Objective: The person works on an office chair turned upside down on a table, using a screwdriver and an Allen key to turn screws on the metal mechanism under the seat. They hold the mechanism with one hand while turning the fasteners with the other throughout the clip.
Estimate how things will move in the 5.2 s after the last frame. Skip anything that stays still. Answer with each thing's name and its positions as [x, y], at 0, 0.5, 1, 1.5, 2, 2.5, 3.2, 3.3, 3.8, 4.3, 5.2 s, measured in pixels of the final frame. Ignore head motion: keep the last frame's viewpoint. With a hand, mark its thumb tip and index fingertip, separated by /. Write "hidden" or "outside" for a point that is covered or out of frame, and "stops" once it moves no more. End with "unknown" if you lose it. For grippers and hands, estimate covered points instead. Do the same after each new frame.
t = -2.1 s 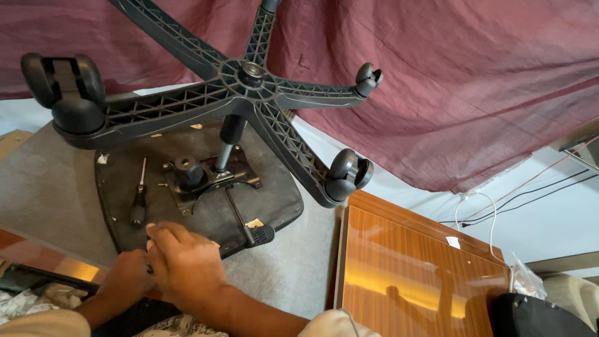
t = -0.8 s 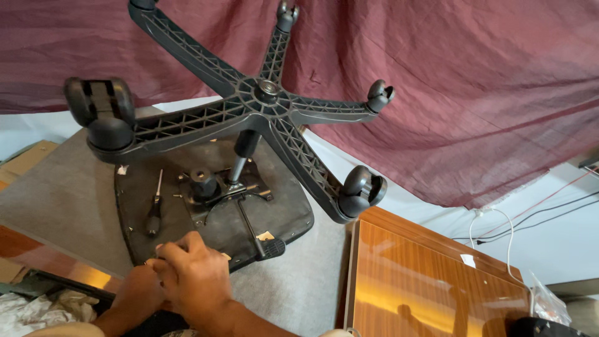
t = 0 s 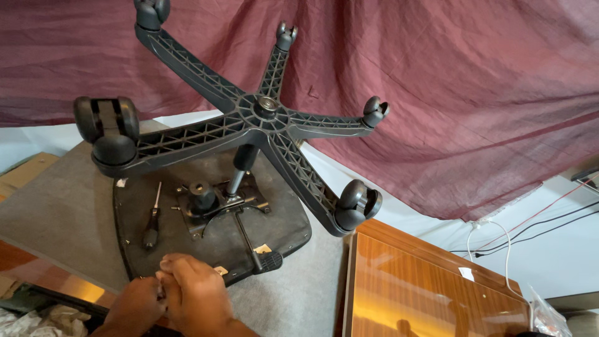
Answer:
left hand: [165, 297]/[159, 299] [164, 290]/[167, 293] [167, 293]/[162, 296] [169, 306]/[164, 300] [167, 287]/[165, 284] [173, 291]/[172, 286] [166, 289]/[165, 292] [171, 293]/[170, 291] [166, 289]/[160, 292] stops
right hand: [160, 272]/[166, 264] [147, 288]/[157, 270] [153, 277]/[161, 258] [148, 278]/[153, 271] [151, 275]/[157, 271] [159, 272]/[165, 268] [157, 281]/[164, 269] [157, 281]/[163, 268] [165, 274]/[172, 253] [157, 271]/[163, 262] [148, 272]/[158, 256]

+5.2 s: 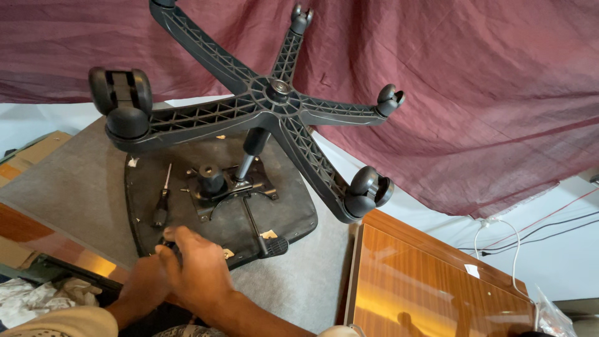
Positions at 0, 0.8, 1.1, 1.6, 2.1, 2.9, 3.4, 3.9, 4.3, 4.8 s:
left hand: [179, 271]/[171, 270] [164, 272]/[159, 261] [181, 272]/[172, 274] [174, 275]/[165, 275] [177, 274]/[169, 274] [180, 268]/[178, 267] [177, 267]/[169, 268] [178, 276]/[173, 276] [184, 285]/[181, 273] [182, 280]/[169, 274]
right hand: [157, 248]/[167, 233] [158, 255]/[171, 246] [164, 244]/[167, 234] [159, 254]/[165, 237] [163, 248]/[165, 231] [163, 252]/[175, 239] [164, 251]/[174, 233] [165, 252]/[169, 235] [163, 255]/[173, 247] [166, 252]/[172, 235]

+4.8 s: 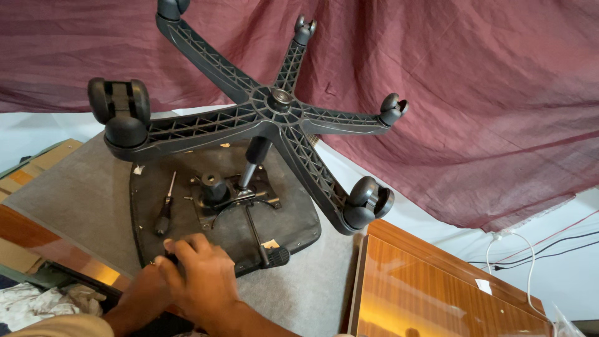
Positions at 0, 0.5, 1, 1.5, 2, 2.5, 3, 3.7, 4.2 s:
left hand: [181, 289]/[168, 283] [179, 283]/[177, 286] [176, 283]/[172, 282] [183, 283]/[174, 283] [188, 285]/[189, 268] [183, 278]/[181, 275] stops
right hand: [161, 261]/[168, 244] [161, 270]/[167, 254] [160, 274]/[171, 261] [158, 270]/[173, 257] [158, 274]/[166, 264] [155, 268]/[163, 255] [159, 268]/[170, 257] [164, 277]/[160, 260] [158, 263]/[162, 246]

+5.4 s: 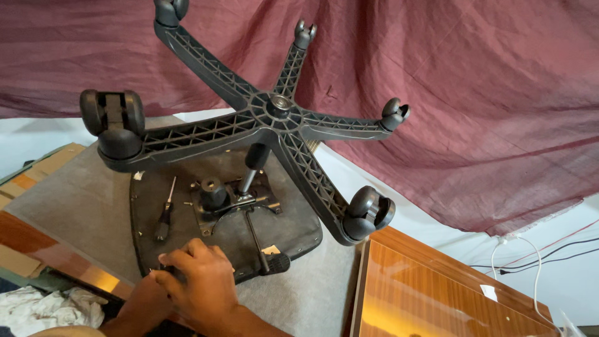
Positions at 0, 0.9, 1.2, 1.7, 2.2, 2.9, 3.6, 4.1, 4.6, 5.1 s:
black-handled screwdriver: [174, 271] [175, 268] [174, 265] [169, 268] [170, 267] [168, 264] [159, 276] [157, 275] [165, 272] [167, 274]
left hand: [183, 288]/[182, 281] [183, 287]/[177, 293] [181, 282]/[181, 280] [183, 281]/[179, 279] [183, 280]/[180, 284] [181, 284]/[177, 274] [178, 288]/[175, 295] [181, 285]/[185, 279] [180, 287]/[176, 278] [183, 283]/[179, 285]
right hand: [158, 278]/[167, 262] [154, 268]/[164, 263] [167, 267]/[169, 255] [162, 274]/[164, 260] [153, 278]/[167, 260] [153, 269]/[166, 254] [147, 279]/[153, 269] [147, 283]/[152, 269] [156, 275]/[162, 263] [155, 275]/[159, 266]

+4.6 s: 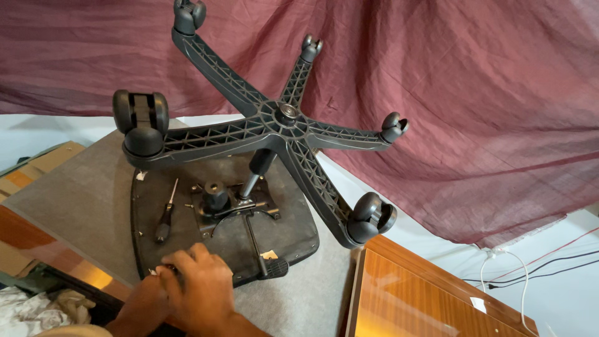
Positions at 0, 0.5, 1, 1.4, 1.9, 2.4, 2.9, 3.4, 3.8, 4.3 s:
black-handled screwdriver: [171, 270] [174, 272] [179, 268] [178, 259] [174, 266] [179, 265] [182, 269] [182, 264] [178, 272] [176, 268]
left hand: [178, 288]/[175, 280] [182, 284]/[177, 286] [169, 286]/[167, 292] [179, 286]/[167, 294] [164, 278]/[164, 287] [172, 281]/[172, 285] [176, 293]/[173, 284] [177, 288]/[173, 283] [175, 286]/[172, 292] [179, 286]/[173, 283]
right hand: [163, 272]/[169, 261] [163, 272]/[167, 264] [170, 272]/[174, 257] [174, 262]/[175, 246] [166, 272]/[168, 256] [172, 269]/[175, 257] [169, 279]/[180, 262] [171, 270]/[182, 258] [162, 279]/[179, 266] [164, 267]/[173, 261]

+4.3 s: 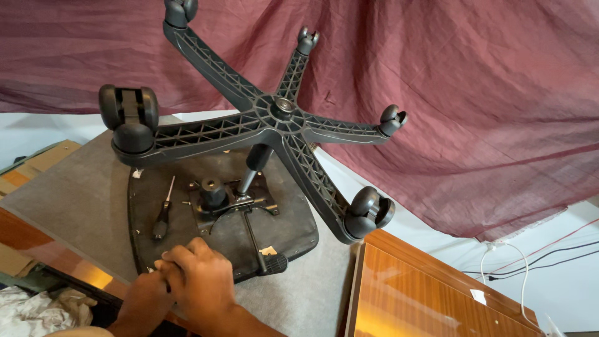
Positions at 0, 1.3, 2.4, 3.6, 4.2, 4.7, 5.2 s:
black-handled screwdriver: [171, 267] [186, 270] [176, 288] [174, 274] [180, 271] stops
right hand: [159, 266]/[168, 259] [171, 275]/[183, 262] [172, 299]/[172, 283] [165, 271]/[173, 259] [171, 270]/[182, 258] [174, 284]/[182, 261] [175, 273]/[185, 255]

